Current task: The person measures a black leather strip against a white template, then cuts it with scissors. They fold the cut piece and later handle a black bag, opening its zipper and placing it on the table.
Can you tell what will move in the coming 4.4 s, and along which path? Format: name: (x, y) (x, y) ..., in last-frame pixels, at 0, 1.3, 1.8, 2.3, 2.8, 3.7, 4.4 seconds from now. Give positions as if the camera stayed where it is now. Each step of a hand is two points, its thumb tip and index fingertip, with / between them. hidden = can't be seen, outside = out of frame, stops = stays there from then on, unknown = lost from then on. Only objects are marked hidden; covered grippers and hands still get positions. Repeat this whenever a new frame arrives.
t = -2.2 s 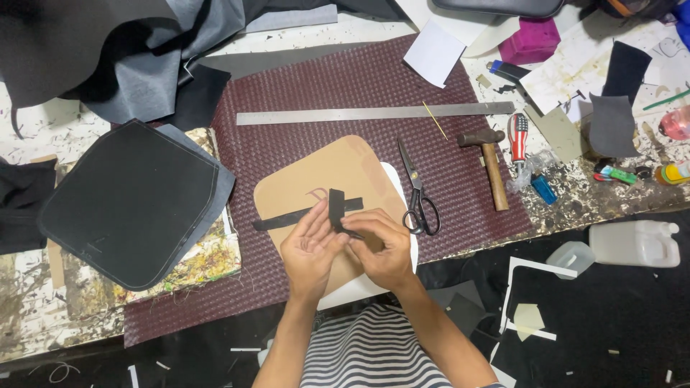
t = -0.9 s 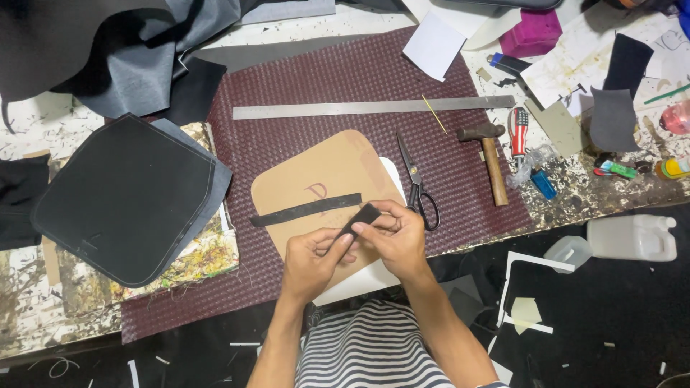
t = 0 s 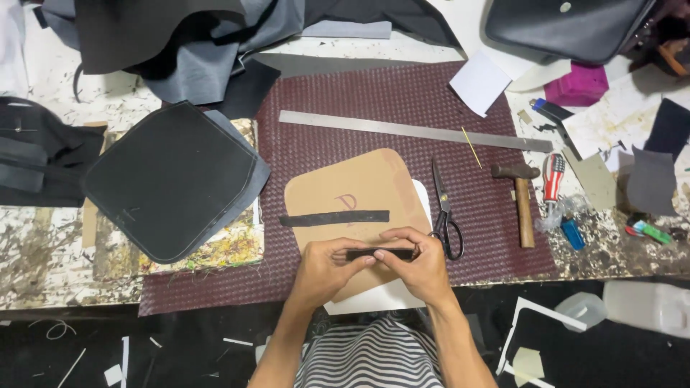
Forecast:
short black leather strip: (379, 255) (368, 228) (363, 236) (267, 198) (220, 179) stops
long black leather strip: (335, 218) (335, 218) (335, 218) (335, 218) (335, 218) (306, 200) (200, 179)
left hand: (371, 258)/(373, 245) (335, 226)/(328, 215) (337, 233)/(330, 223) (252, 211)/(234, 206) (247, 209)/(231, 196) (301, 213)/(298, 205) (324, 206)/(305, 182)
right hand: (375, 256)/(379, 235) (390, 235)/(400, 220) (387, 243)/(393, 227) (378, 248)/(377, 244) stops

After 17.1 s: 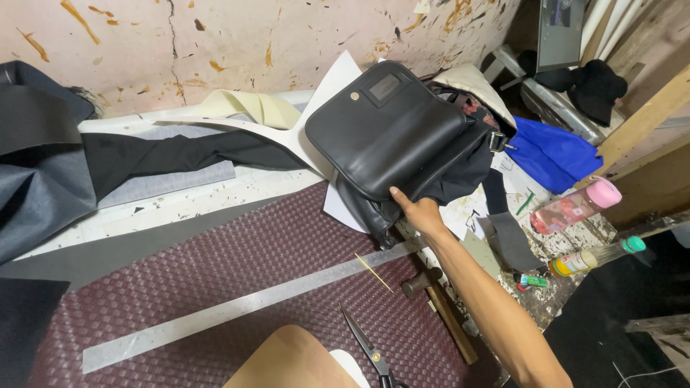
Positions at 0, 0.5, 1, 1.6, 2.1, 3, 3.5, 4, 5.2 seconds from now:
black leather bag: (401, 145) (402, 145) (397, 118) (287, 287) outside outside outside outside outside
right hand: (389, 191)/(406, 200) (393, 196)/(407, 205) (412, 138)/(413, 142) (400, 373)/(388, 310) outside outside outside outside outside

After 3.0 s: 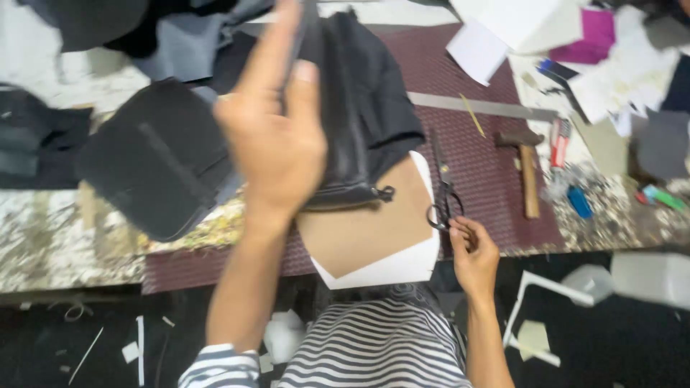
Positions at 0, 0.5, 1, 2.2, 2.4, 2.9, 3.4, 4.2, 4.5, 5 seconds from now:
black leather bag: (345, 108) (343, 134) (333, 125) (349, 161) (352, 156) (382, 119) (383, 165) (383, 165) (383, 165) (371, 156)
left hand: (301, 66)/(290, 15) (333, 140)/(320, 107) (282, 164)/(252, 140) (275, 159)/(270, 149) (276, 162)/(263, 156) (287, 161)/(276, 145) (321, 223)/(303, 206) (347, 228)/(328, 210) (342, 226)/(324, 210) (300, 199)/(290, 188)
right hand: (456, 230)/(458, 220) (429, 220)/(425, 209) (436, 225)/(431, 218) (477, 230)/(472, 220) (479, 228)/(474, 219) (474, 224)/(472, 214) (474, 227)/(471, 218) (481, 229)/(475, 220) stops

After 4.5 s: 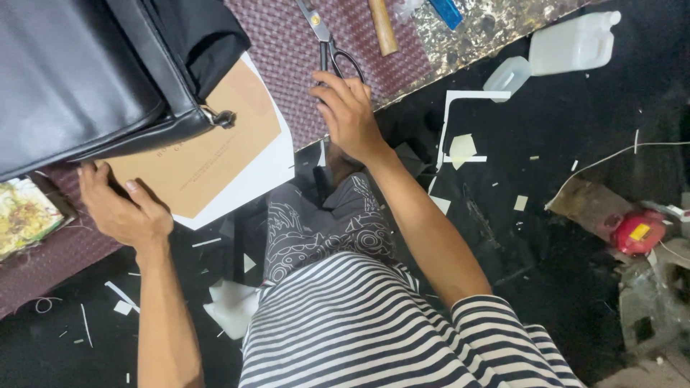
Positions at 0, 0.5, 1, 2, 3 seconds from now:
black leather bag: (113, 75) (53, 80) (79, 45) (100, 58) (111, 49)
left hand: (125, 182)/(102, 165) outside (10, 130)/outside (10, 131)/outside (12, 124)/outside
right hand: (320, 103)/(310, 93) (320, 109)/(308, 98) (324, 111)/(312, 102) (328, 108)/(317, 102) (348, 144)/(331, 124)

